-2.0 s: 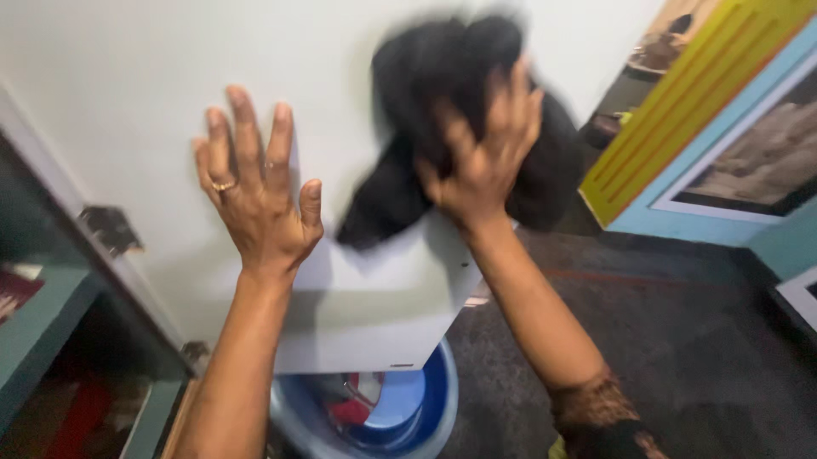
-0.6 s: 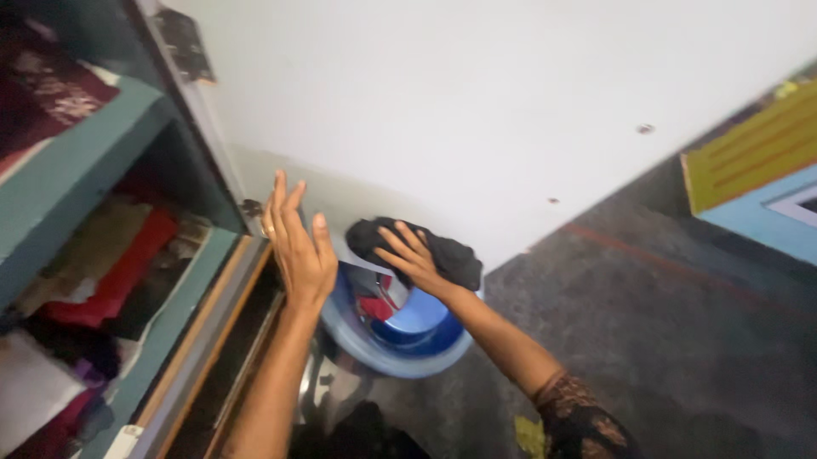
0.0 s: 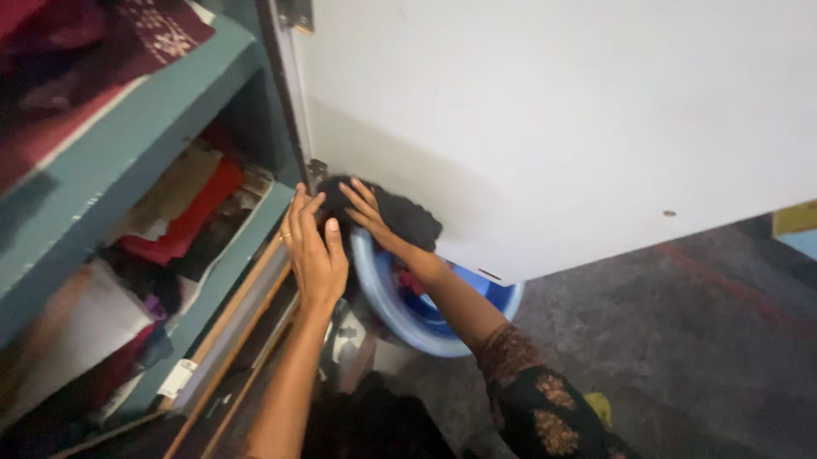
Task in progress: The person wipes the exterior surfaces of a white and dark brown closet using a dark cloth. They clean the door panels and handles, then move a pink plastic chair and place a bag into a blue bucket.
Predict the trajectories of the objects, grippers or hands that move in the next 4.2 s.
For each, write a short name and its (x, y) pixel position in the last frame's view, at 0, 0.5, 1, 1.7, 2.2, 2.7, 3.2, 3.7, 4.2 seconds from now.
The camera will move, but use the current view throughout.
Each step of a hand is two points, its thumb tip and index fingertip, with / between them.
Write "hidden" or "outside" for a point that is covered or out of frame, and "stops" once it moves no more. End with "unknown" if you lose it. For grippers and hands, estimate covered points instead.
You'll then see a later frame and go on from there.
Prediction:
dark cloth: (383, 217) (516, 249) (591, 246) (347, 349) outside hidden hidden hidden hidden
dark brown closet door with white inside: (536, 108) (454, 116) (421, 122) (164, 313) hidden hidden hidden hidden hidden
left hand: (334, 219)/(320, 196) (421, 234)/(415, 209) (454, 294)/(450, 253) outside unknown
right hand: (355, 218)/(340, 205) (504, 257)/(494, 243) (621, 164)/(611, 145) (289, 371)/(280, 325) outside unknown

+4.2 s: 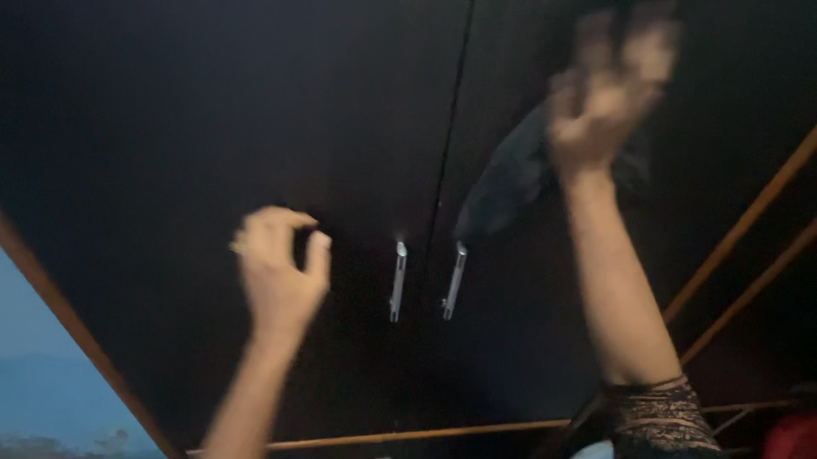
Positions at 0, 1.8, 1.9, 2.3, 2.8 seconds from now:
dark cloth: (562, 134) hidden hidden (571, 101) (813, 99)
left hand: (320, 242)/(306, 226) (159, 128)/(62, 90) (218, 122)/(124, 81) (487, 148)/(503, 60) (511, 120)/(475, 47)

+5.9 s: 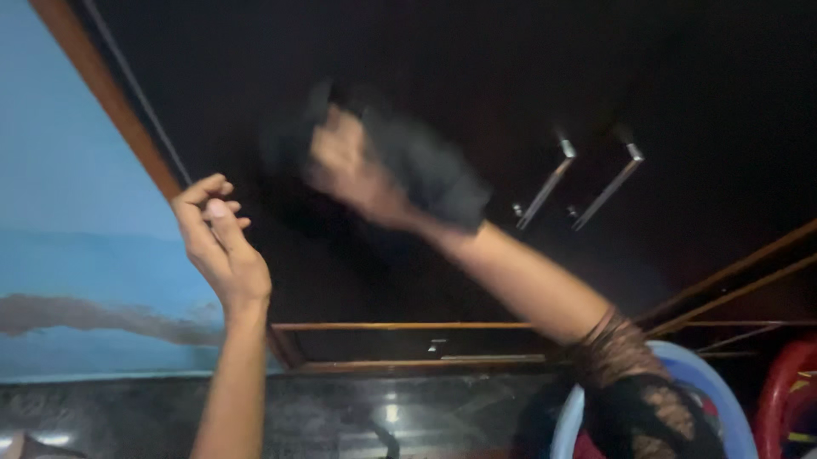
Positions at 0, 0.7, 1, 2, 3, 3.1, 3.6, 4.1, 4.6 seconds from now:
dark cloth: (389, 153) (359, 277) (508, 142) (329, 284) (397, 316) (420, 298) (467, 248) (645, 224) outside
left hand: (214, 205)/(220, 184) (193, 237)/(182, 217) (274, 228)/(233, 189) (240, 252)/(217, 215) (297, 287)/(257, 242) (294, 290)/(252, 242) (318, 259)/(284, 221) (519, 255)/(469, 208) (512, 246)/(450, 240)
right hand: (321, 153)/(309, 125) (314, 290)/(290, 267) (471, 122)/(484, 86) (297, 297)/(275, 287) (382, 331)/(366, 326) (408, 311)/(390, 306) (449, 272)/(444, 259) (580, 199)/(637, 173) (775, 218)/outside

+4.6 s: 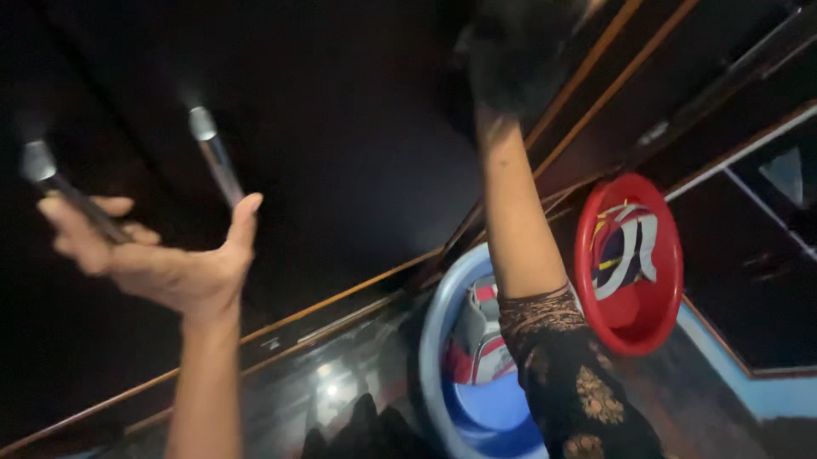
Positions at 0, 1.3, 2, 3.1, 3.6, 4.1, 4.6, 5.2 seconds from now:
dark cloth: (521, 57) (333, 282) (243, 266) outside (183, 365) (59, 437) (256, 328) (409, 181)
left hand: (248, 211)/(86, 250) (241, 207)/(86, 252) (137, 321)/(56, 310) outside outside outside (141, 379)/(104, 361) (108, 294)/(76, 276)
right hand: (497, 101)/(526, 88) (327, 301)/(311, 297) (172, 304)/(177, 274) outside (166, 394)/(136, 391) outside (253, 332)/(220, 328) (415, 187)/(427, 153)

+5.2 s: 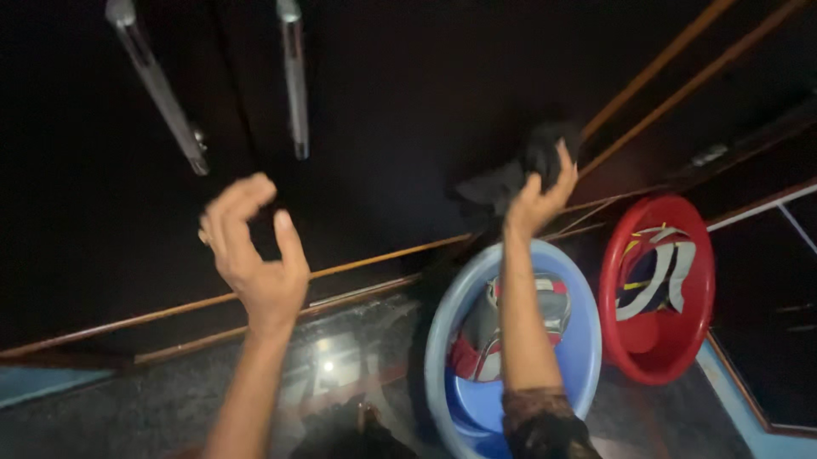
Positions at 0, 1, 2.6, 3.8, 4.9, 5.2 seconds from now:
dark cloth: (530, 172) outside outside (338, 265) outside outside
left hand: (282, 212)/(268, 188) (318, 96)/(311, 93) (276, 77)/(274, 80) (277, 126)/(277, 119) outside outside
right hand: (534, 179)/(558, 148) outside unknown

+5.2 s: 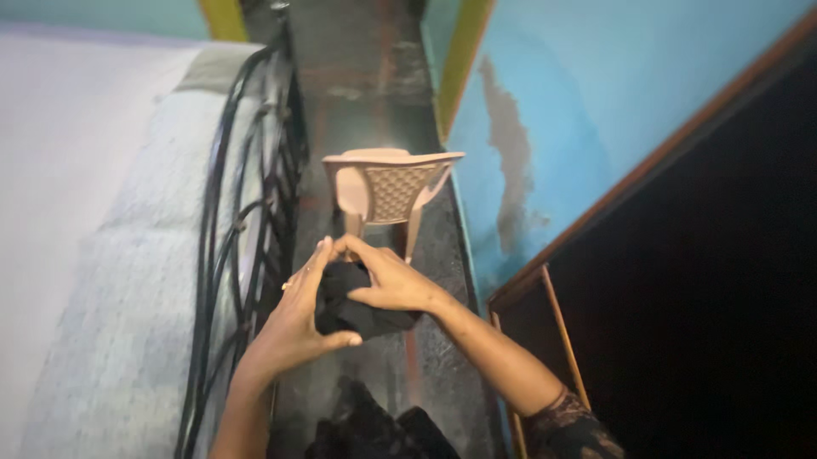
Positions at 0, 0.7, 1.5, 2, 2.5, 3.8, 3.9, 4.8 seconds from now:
dark cloth: (361, 303) (173, 428) (226, 406) (216, 419) (225, 397) (225, 397) (225, 397) hidden
pink plastic chair: (387, 191) (387, 191) (387, 191) (387, 191) (387, 191) (387, 191) (387, 191) (358, 171)
left hand: (358, 343)/(326, 237) (118, 453)/(48, 433) outside/(62, 438) (56, 458)/(50, 432) (73, 385)/(52, 360) (137, 276)/(133, 259) (175, 256)/(172, 238) (325, 236)/(317, 215)
right hand: (352, 289)/(335, 250) (181, 430)/(125, 393) (131, 426)/(139, 404) (164, 412)/(173, 395) (115, 362)/(103, 337) (146, 276)/(149, 271) (188, 255)/(191, 249) (383, 150)/(390, 156)

